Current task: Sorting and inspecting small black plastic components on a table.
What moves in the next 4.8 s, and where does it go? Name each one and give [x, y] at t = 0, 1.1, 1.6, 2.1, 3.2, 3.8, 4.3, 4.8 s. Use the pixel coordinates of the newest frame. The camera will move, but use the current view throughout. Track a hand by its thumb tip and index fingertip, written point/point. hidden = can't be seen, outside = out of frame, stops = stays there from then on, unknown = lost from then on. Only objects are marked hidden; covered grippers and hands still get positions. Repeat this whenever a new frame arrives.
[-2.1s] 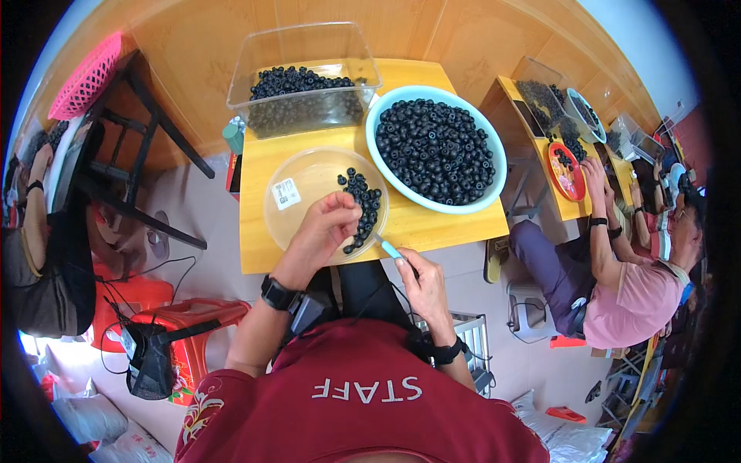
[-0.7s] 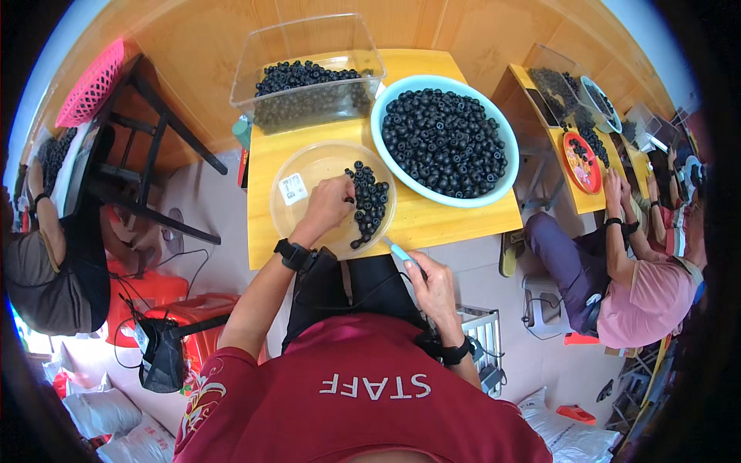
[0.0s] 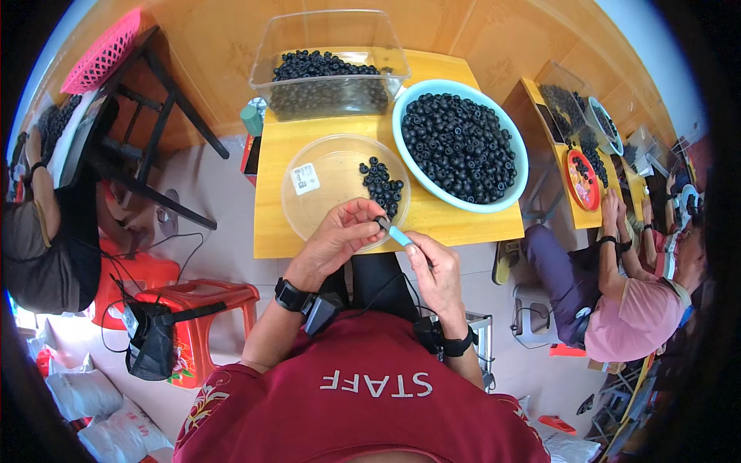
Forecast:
small knife with light blue handle: [399, 236] [421, 225] [399, 247] [400, 253] [453, 231] [435, 234] [424, 241] [400, 243]
small black plastic ring: [380, 221] [374, 246] [383, 251] [381, 268] hidden hidden hidden hidden
left hand: [376, 227]/[379, 212] [368, 245]/[368, 233] [375, 252]/[376, 236] [375, 268]/[380, 247] [369, 217]/[375, 206] [373, 213]/[375, 203] [371, 215]/[371, 204] [371, 226]/[376, 215]
right hand: [410, 247]/[406, 238] [429, 241]/[427, 234] [383, 258]/[391, 235] [382, 274]/[381, 262] [445, 239]/[449, 228] [429, 245]/[434, 235] [418, 249]/[420, 238] [401, 249]/[401, 239]

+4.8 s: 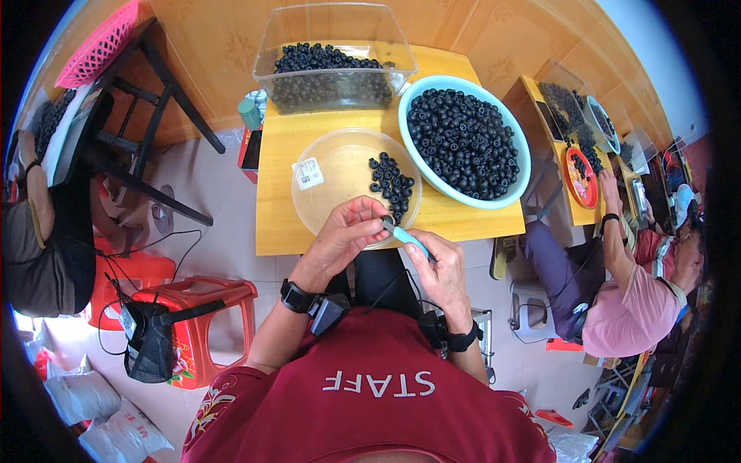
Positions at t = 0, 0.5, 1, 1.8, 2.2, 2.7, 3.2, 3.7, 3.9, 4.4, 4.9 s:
small knife with light blue handle: [408, 238] [406, 238] [423, 236] [490, 109] [462, 208] [447, 221] [442, 223] [417, 234] [406, 236] [396, 238] [395, 235]
left hand: [379, 222]/[383, 210] [375, 224]/[377, 217] [383, 236]/[385, 222] [359, 222]/[362, 218] [373, 230]/[373, 220] [382, 228]/[387, 220] [382, 220]/[384, 212] [371, 218]/[379, 201] [368, 218]/[376, 201] [368, 221]/[372, 210] [364, 221]/[365, 214]
right hand: [409, 245]/[408, 235] [411, 241]/[410, 232] [404, 244]/[412, 221] [486, 125]/[496, 114] [454, 217]/[458, 208] [437, 230]/[441, 222] [433, 234]/[436, 227] [413, 240]/[414, 231] [406, 244]/[406, 236] [397, 246]/[398, 237] [398, 241]/[398, 233]

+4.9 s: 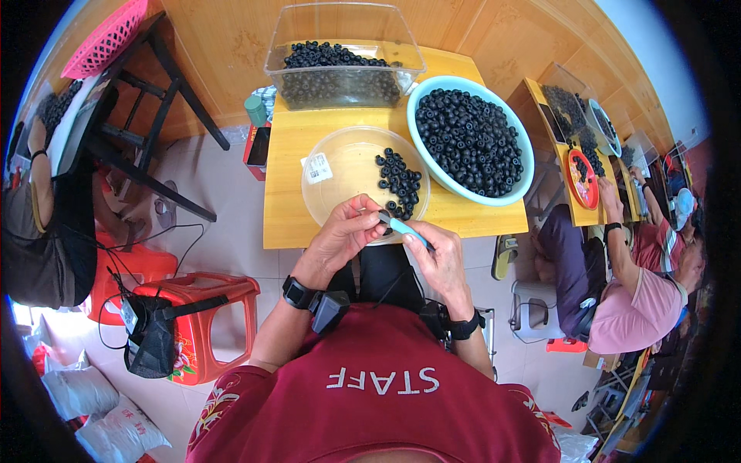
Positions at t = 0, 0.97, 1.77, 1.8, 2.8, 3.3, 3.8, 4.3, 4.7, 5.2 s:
small knife with light blue handle: [404, 229] [407, 228] [513, 175] [506, 181] [434, 223] [408, 230] [397, 231] [397, 231] [396, 232] [411, 230]
small black plastic ring: [384, 215] [387, 246] hidden hidden hidden hidden hidden hidden hidden hidden
small black plastic ring: [388, 230] [388, 230] [388, 230] [388, 230] [371, 204] [375, 210] [378, 216] [377, 218] [376, 221] [383, 230]
left hand: [374, 215]/[375, 208] [383, 241]/[381, 225] [367, 219]/[367, 210] [369, 219]/[370, 210] [362, 201]/[377, 189] [367, 209]/[374, 200] [369, 214]/[374, 205] unknown
right hand: [407, 234]/[406, 228] [390, 247]/[388, 240] [498, 180]/[506, 170] [494, 187]/[501, 177] [427, 233]/[428, 226] [410, 238]/[408, 229] [400, 240]/[401, 231] [402, 240]/[402, 230] [400, 240]/[400, 231] [398, 238]/[401, 219]

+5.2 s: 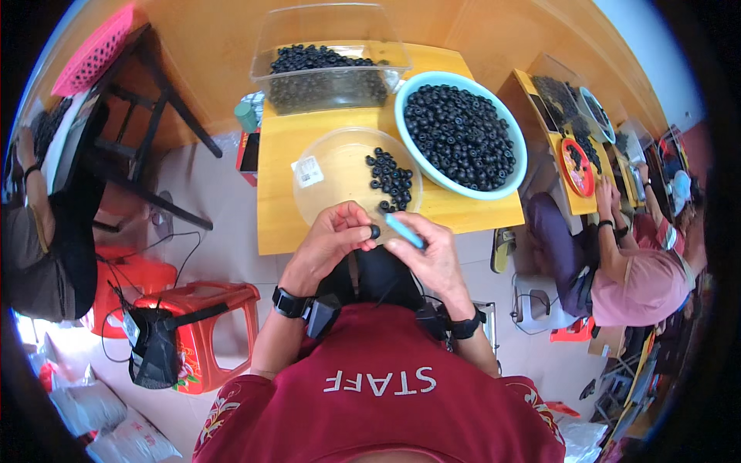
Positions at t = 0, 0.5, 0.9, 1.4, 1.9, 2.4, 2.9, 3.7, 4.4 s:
small knife with light blue handle: [402, 229] [394, 227] [427, 212] [486, 165] [445, 219] [395, 231] [392, 230] [397, 229] [446, 205]
small black plastic ring: [373, 231] [374, 254] hidden hidden hidden hidden hidden hidden hidden
small black plastic ring: hidden hidden hidden hidden [376, 204] [368, 214] [368, 217] [378, 234] [430, 216]
left hand: [367, 231]/[362, 223] [368, 251]/[364, 235] [380, 237]/[377, 219] [373, 212]/[381, 200] [374, 212]/[375, 200] [362, 217]/[366, 201] [360, 219]/[362, 208] [372, 233]/[368, 217] [380, 238]/[378, 220]
right hand: [389, 239]/[391, 219] [379, 248]/[374, 242] [415, 227]/[417, 214] [476, 172]/[482, 159] [437, 228]/[437, 220] [395, 238]/[396, 228] [394, 239]/[395, 229] [380, 246]/[381, 224] [432, 222]/[433, 211]

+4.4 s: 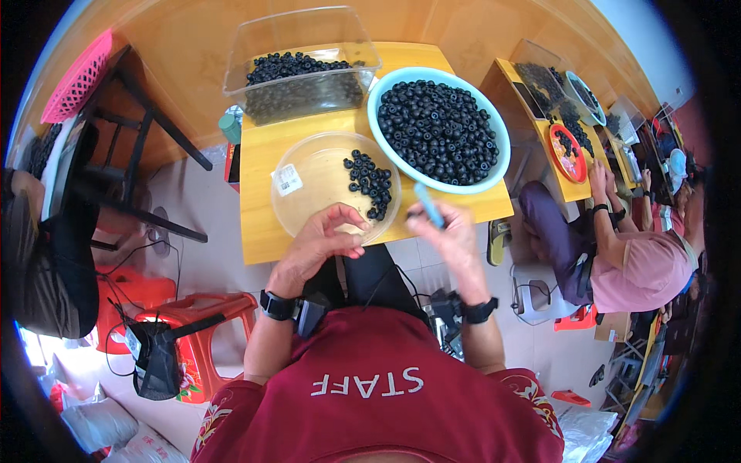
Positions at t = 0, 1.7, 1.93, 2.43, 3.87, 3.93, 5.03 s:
small knife with light blue handle: [427, 204] [393, 230] [372, 236] [374, 235] [375, 239] [384, 234] [417, 211]
small black plastic ring: hidden [345, 214] [350, 219] [353, 221] [366, 245] [373, 240] hidden
left hand: [360, 240]/[359, 222] [336, 216]/[340, 203] [343, 220]/[346, 207] [343, 223]/[347, 213] [357, 242]/[356, 223] [361, 241]/[361, 222] [355, 196]/[354, 192]
right hand: [413, 221]/[414, 210] [389, 240]/[387, 229] [373, 245]/[374, 236] [374, 244]/[377, 235] [363, 254]/[364, 234] [371, 250]/[372, 230] [413, 219]/[415, 206]

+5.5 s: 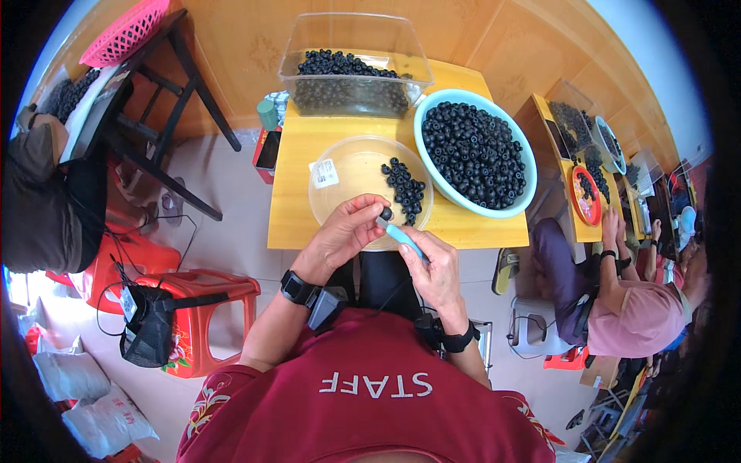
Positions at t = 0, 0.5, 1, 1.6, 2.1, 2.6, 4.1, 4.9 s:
small knife with light blue handle: [401, 236] [402, 235] [444, 222] [420, 213] [417, 229] [313, 289] [365, 303] [425, 336]
small black plastic ring: [386, 214] [386, 216] [379, 229] hidden hidden hidden hidden hidden
left hand: [377, 204]/[385, 203] [375, 208]/[382, 210] [373, 220]/[380, 221] [383, 231]/[385, 225] [367, 205]/[368, 205] [303, 174]/[302, 173] [210, 239]/[212, 233] [246, 321]/[252, 325]
right hand: [403, 245]/[403, 233] [406, 242]/[406, 229] [446, 232]/[446, 221] [410, 228]/[415, 213] [404, 240]/[403, 232] [309, 313]/[304, 278] [367, 320]/[363, 303] [422, 351]/[425, 350]

